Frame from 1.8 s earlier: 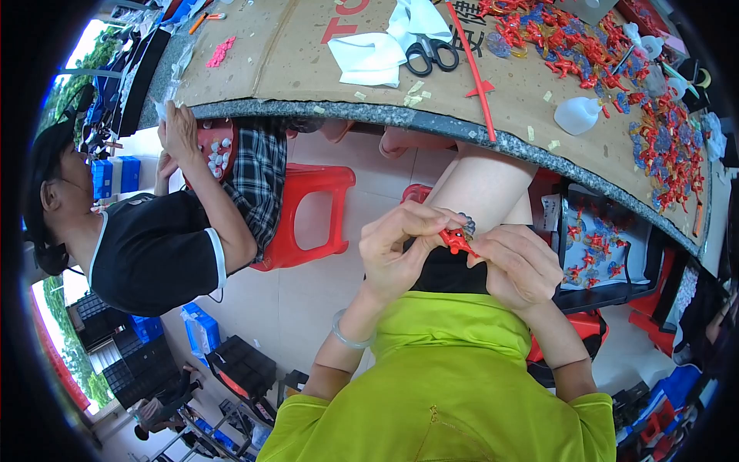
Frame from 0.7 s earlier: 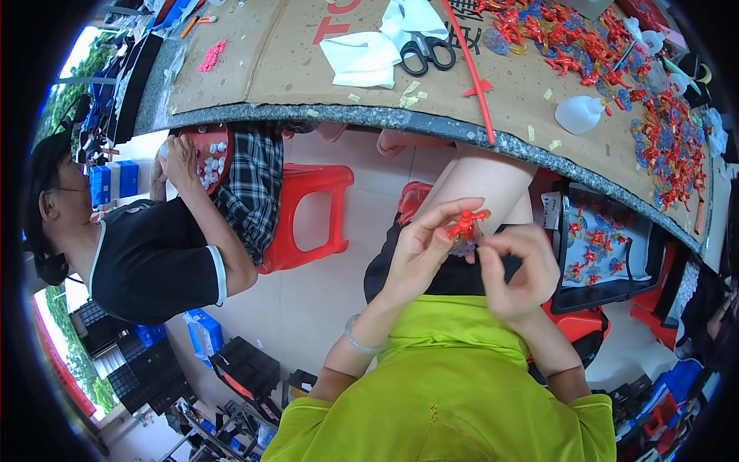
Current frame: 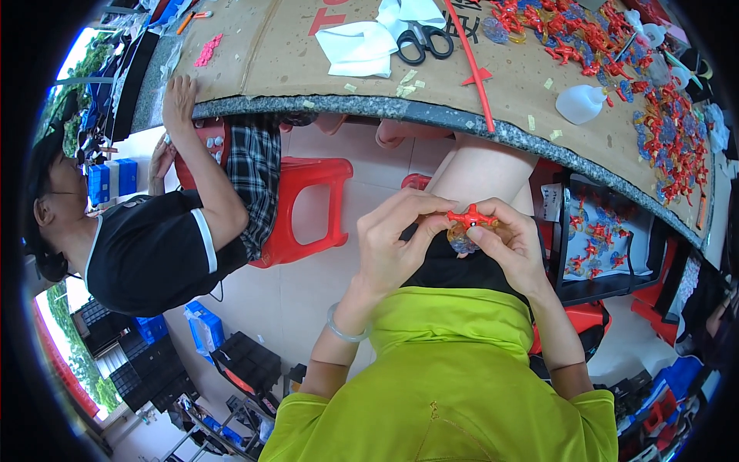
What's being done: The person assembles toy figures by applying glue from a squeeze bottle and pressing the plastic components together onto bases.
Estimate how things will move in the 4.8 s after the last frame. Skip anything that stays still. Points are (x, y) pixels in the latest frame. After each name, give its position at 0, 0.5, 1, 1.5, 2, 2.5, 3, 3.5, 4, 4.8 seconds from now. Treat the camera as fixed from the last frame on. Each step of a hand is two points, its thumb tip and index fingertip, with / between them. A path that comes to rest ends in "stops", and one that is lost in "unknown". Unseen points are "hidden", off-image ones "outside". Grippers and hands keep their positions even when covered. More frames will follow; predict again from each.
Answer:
red toy figure with amber ring and blue base: (469, 226) (470, 238) (471, 230) (469, 231) (473, 237) (478, 248) (482, 253) (483, 253) (483, 247) (488, 249)
left hand: (447, 216)/(445, 205) (444, 233)/(443, 229) (442, 224)/(439, 221) (448, 225)/(440, 217) (441, 231)/(441, 225) (448, 240)/(448, 234) (455, 242)/(454, 240) (455, 240)/(456, 238) (449, 229)/(455, 237) (465, 241)/(459, 238)
right hand: (473, 231)/(463, 216) (481, 245)/(462, 225) (477, 240)/(474, 199) (465, 265)/(470, 199) (468, 262)/(473, 212) (471, 271)/(469, 221) (477, 276)/(474, 225) (474, 281)/(474, 224) (475, 276)/(475, 221) (481, 273)/(480, 226)

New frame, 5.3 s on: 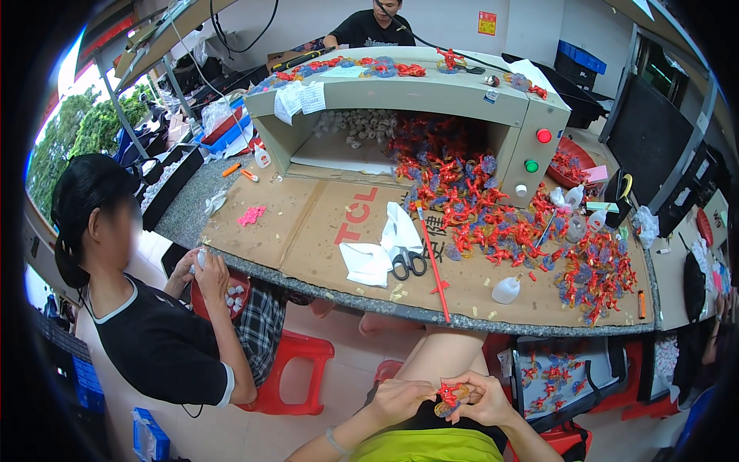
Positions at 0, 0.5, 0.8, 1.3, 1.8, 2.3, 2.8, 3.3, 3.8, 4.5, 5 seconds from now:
red toy figure with amber ring and blue base: (450, 397) (454, 399) (450, 396) (392, 369) (360, 349) (372, 357) (385, 365) (399, 371) (409, 388) stops
white wiping cloth: (366, 263) (366, 263) (366, 263) (366, 263) (363, 255) (382, 356) (348, 226) (345, 241) stops
left hand: (433, 393)/(430, 390) (434, 394)/(433, 392) (431, 392)/(428, 392) (397, 384)/(399, 361) (364, 358)/(370, 344) (402, 372)/(397, 359) (389, 380)/(396, 363) (401, 376)/(397, 370) (413, 392)/(408, 388) (418, 393)/(411, 387) (421, 398)/(414, 387)
right hand: (447, 412)/(443, 383) (452, 414)/(445, 386) (450, 413)/(443, 384) (400, 381)/(389, 351) (376, 253)/(369, 246) (395, 355)/(383, 342) (389, 241)/(364, 217) (411, 358)/(405, 355) (413, 374)/(409, 372) (423, 374)/(412, 376) (421, 375)/(412, 376)

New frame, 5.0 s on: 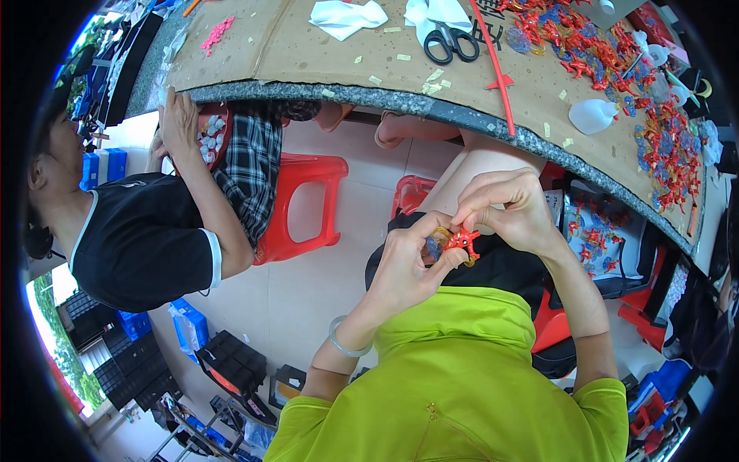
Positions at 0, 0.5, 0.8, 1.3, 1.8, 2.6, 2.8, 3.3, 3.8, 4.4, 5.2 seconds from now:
red toy figure with amber ring and blue base: (456, 243) (447, 218) (447, 208) (464, 221) (471, 235) (470, 253) (468, 250) (470, 247) (474, 240) (479, 247) (480, 259)
left hand: (465, 252)/(456, 233) (448, 225)/(454, 214) (449, 214)/(450, 199) (445, 222)/(469, 199) (469, 261)/(476, 219) (458, 281)/(472, 243) (458, 288)/(469, 242) (461, 285)/(469, 241) (451, 256)/(473, 228) (456, 265)/(476, 238) (477, 299)/(479, 253)
right hand: (469, 217)/(457, 219) (475, 190)/(462, 166) (465, 232)/(470, 202) (489, 206)/(488, 200) (501, 214)/(494, 210) (501, 238)/(496, 234) (499, 238)/(492, 231) (501, 236)/(491, 229) (510, 222)/(496, 214) (511, 232)/(498, 223) (510, 247)/(502, 242)

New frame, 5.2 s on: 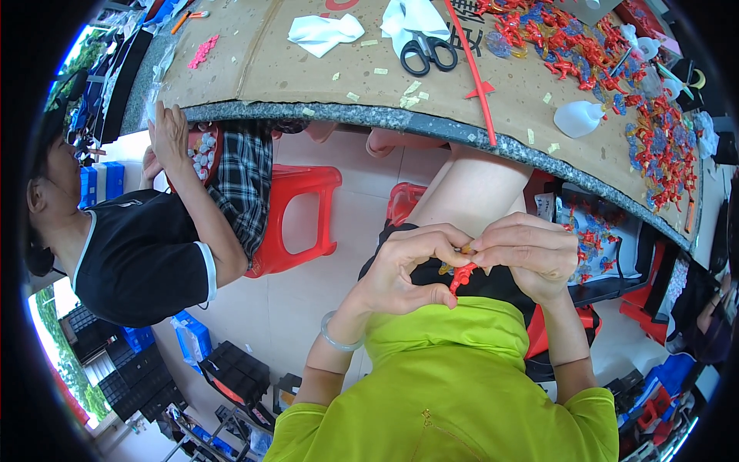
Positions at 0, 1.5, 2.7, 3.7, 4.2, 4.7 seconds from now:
red toy figure with amber ring and blue base: (461, 271) (502, 257) (467, 251) (466, 244) (467, 248) (466, 221)
left hand: (458, 312)/(461, 265) (486, 276)/(500, 243) (465, 299)/(457, 209) (471, 287)/(463, 209) (463, 269)/(462, 205) (466, 232)/(462, 199)
right hand: (492, 258)/(483, 254) (526, 237)/(519, 235) (502, 236)/(489, 235) (490, 239)/(485, 231) (486, 245)/(487, 234) (486, 228)/(492, 212)

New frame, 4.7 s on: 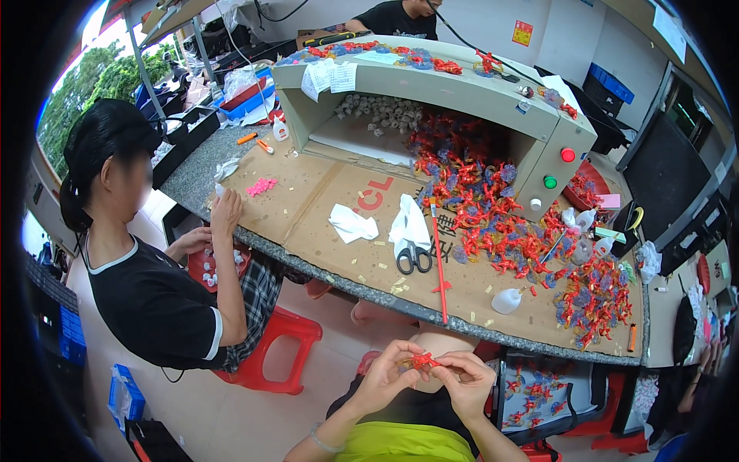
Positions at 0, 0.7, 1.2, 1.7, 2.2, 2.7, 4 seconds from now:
red toy figure with amber ring and blue base: (420, 364) (362, 335) (359, 334) (372, 346) (362, 342) (416, 357) hidden
white wiping cloth: (352, 224) (352, 223) (354, 264) (372, 328) (373, 231) stops
left hand: (419, 369)/(419, 350) (363, 340)/(363, 334) (361, 338)/(362, 331) (373, 342)/(368, 338) (361, 346)/(364, 342) (414, 367)/(407, 342) (433, 369)/(436, 362)
right hand: (434, 370)/(438, 360) (385, 229)/(388, 217) (376, 278)/(375, 270) (381, 328)/(383, 321) (394, 231)/(388, 216) (429, 352)/(426, 347) (523, 397)/(518, 402)

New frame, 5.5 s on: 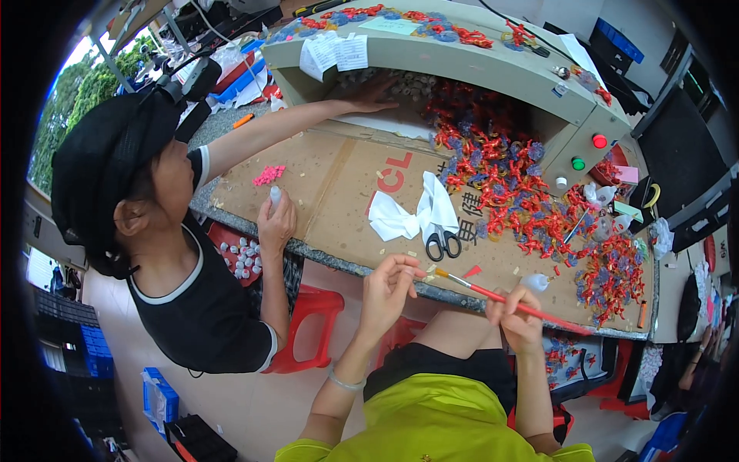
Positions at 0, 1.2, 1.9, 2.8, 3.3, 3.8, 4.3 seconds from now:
red-handled paintbrush: (508, 301) (509, 297) (501, 289) (507, 301) (487, 296) (490, 297) (500, 297)
red toy figure with amber ring and blue base: hidden hidden hidden (405, 110) (438, 285) (449, 295) (457, 291)
right hand: (509, 313)/(503, 306) (508, 293)/(492, 288) (497, 293)/(485, 286) (499, 291)/(487, 284) (453, 293)/(465, 281) (463, 297)/(469, 289) (476, 294)/(482, 291)

